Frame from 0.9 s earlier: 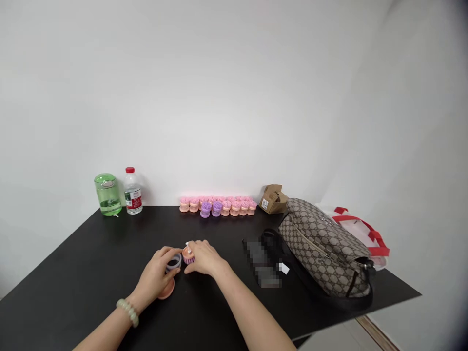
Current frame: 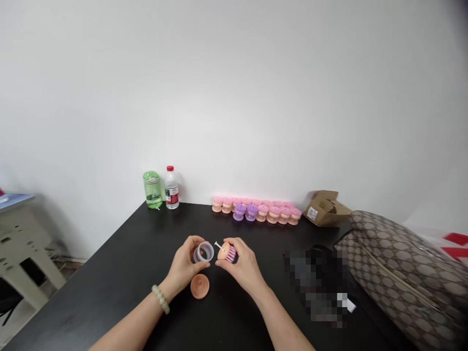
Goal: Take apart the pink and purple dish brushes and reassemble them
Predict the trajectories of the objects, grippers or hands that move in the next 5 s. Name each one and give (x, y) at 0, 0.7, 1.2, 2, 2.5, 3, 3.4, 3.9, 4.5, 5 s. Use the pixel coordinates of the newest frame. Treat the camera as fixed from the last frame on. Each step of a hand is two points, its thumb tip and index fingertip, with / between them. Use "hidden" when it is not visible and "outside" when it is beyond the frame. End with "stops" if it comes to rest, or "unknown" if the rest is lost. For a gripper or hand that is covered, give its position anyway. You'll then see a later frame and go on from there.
clear plastic soap reservoir: (204, 253) (203, 259) (202, 259) (196, 271) (200, 260) (202, 260) (201, 257) (201, 257) (202, 256) (206, 252)
pink-bristled brush head: (227, 253) (216, 258) (217, 257) (211, 271) (214, 263) (216, 261) (216, 262) (216, 261) (216, 260) (222, 256)
left hand: (208, 263)/(204, 245) (209, 268)/(211, 249) (215, 273)/(209, 249) (201, 245)/(204, 268) (203, 254)/(206, 255) (204, 252)/(207, 251) (206, 253)/(205, 248) (209, 258)/(206, 249) (211, 259)/(210, 249) (198, 243)/(207, 243)
right hand: (219, 261)/(222, 243) (213, 268)/(213, 248) (213, 267)/(215, 249) (215, 273)/(206, 264) (208, 274)/(211, 254) (213, 268)/(211, 255) (208, 273)/(209, 251) (209, 264)/(211, 251) (206, 269)/(211, 250) (208, 265)/(216, 246)

